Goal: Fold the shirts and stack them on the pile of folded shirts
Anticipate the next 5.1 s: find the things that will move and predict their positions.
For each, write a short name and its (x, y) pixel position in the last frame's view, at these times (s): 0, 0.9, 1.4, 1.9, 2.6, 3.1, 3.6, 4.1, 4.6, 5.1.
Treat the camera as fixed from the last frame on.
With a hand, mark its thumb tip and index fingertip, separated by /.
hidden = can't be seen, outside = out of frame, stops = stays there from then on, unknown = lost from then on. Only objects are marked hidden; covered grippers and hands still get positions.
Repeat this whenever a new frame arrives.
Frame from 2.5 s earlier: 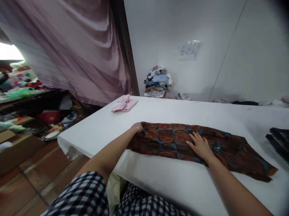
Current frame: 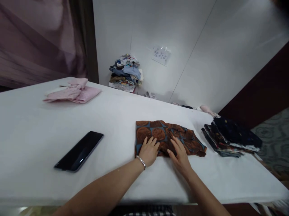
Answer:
brown and blue patterned shirt: (167, 138) (168, 140) (157, 139) (170, 142) (166, 140) (164, 140) (166, 140) (154, 142) (151, 140) (154, 141)
left hand: (158, 149)/(160, 144) (144, 132)/(138, 130) (125, 130)/(123, 121) (171, 125)/(166, 116) (157, 137)/(153, 130) (149, 135)/(147, 128) (144, 127)/(144, 127) (119, 124)/(127, 130) (120, 133)/(111, 126) (133, 149)/(134, 134)
right hand: (170, 149)/(170, 138) (159, 142)/(160, 134) (154, 152)/(151, 141) (179, 131)/(170, 130) (174, 140)/(173, 131) unknown

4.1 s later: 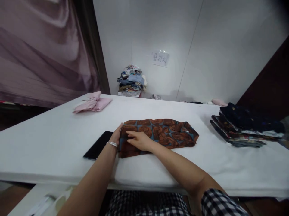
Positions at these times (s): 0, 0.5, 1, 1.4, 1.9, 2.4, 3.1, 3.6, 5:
brown and blue patterned shirt: (157, 135) (156, 135) (158, 135) (157, 136) (158, 135) (153, 135) (154, 137) (155, 136) (167, 137)
left hand: (126, 122)/(133, 127) (128, 130)/(121, 125) (140, 143)/(140, 130) (136, 130)/(135, 125) (134, 123)/(134, 124) unknown
right hand: (130, 138)/(126, 130) (153, 134)/(152, 127) (158, 130)/(157, 125) (158, 131)/(156, 127) (140, 153)/(136, 145) (128, 151)/(128, 152) (138, 144)/(137, 137) (134, 133)/(137, 126) (166, 135)/(166, 128)

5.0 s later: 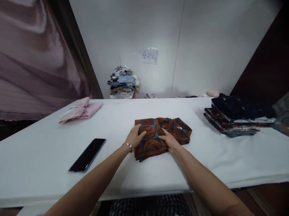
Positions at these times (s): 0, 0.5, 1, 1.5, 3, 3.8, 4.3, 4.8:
brown and blue patterned shirt: (160, 137) (160, 136) (158, 137) (158, 139) (154, 138) (150, 135) (151, 139) (151, 139)
left hand: (145, 131)/(143, 124) (143, 130)/(140, 126) (157, 124)/(156, 117) (155, 122)/(156, 116) (137, 148)/(139, 133) (137, 124)/(137, 126) (135, 137)/(135, 129) (135, 135)/(135, 128)
right hand: (159, 136)/(158, 128) (166, 139)/(167, 130) (167, 142)/(165, 146) unknown

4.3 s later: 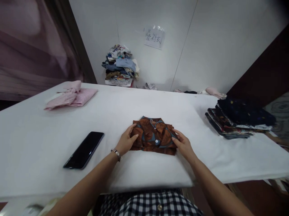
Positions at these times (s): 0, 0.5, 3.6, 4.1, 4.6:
brown and blue patterned shirt: (154, 136) (153, 137) (242, 104) (248, 108) (248, 108)
right hand: (171, 139)/(171, 130) (172, 139)/(171, 129) (257, 106)/(255, 105) (274, 113)/(281, 108) (161, 129)/(156, 125)

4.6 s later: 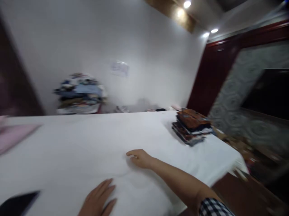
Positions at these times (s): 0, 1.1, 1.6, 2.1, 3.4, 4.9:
pink dotted shirt: (14, 135) outside outside (105, 154) (110, 165) (97, 162)
left hand: (112, 201)/(117, 187) outside (9, 123)/(22, 121) (113, 179)/(119, 172) (109, 205)/(106, 208) (38, 172)/(47, 154)
right hand: (132, 158)/(126, 155) (111, 174)/(104, 166) (108, 174)/(105, 164) (132, 141)/(122, 146) (133, 149)/(128, 139) (143, 168)/(143, 167)

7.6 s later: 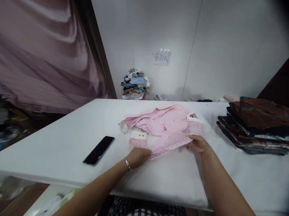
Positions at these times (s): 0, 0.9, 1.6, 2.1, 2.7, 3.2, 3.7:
pink dotted shirt: (163, 127) (162, 129) (161, 127) (166, 128) (163, 133) (157, 131) (154, 131)
left hand: (151, 155)/(151, 156) (134, 102)/(133, 99) (139, 124)/(142, 124) (133, 144)/(135, 140) (129, 150)/(129, 150) (137, 130)/(135, 130) (117, 127)/(116, 126)
right hand: (187, 136)/(189, 144) (180, 138)/(176, 139) (193, 130)/(186, 126) (208, 127)/(199, 121) (203, 140)/(202, 142) (206, 128)/(208, 130) (202, 126)/(202, 126)

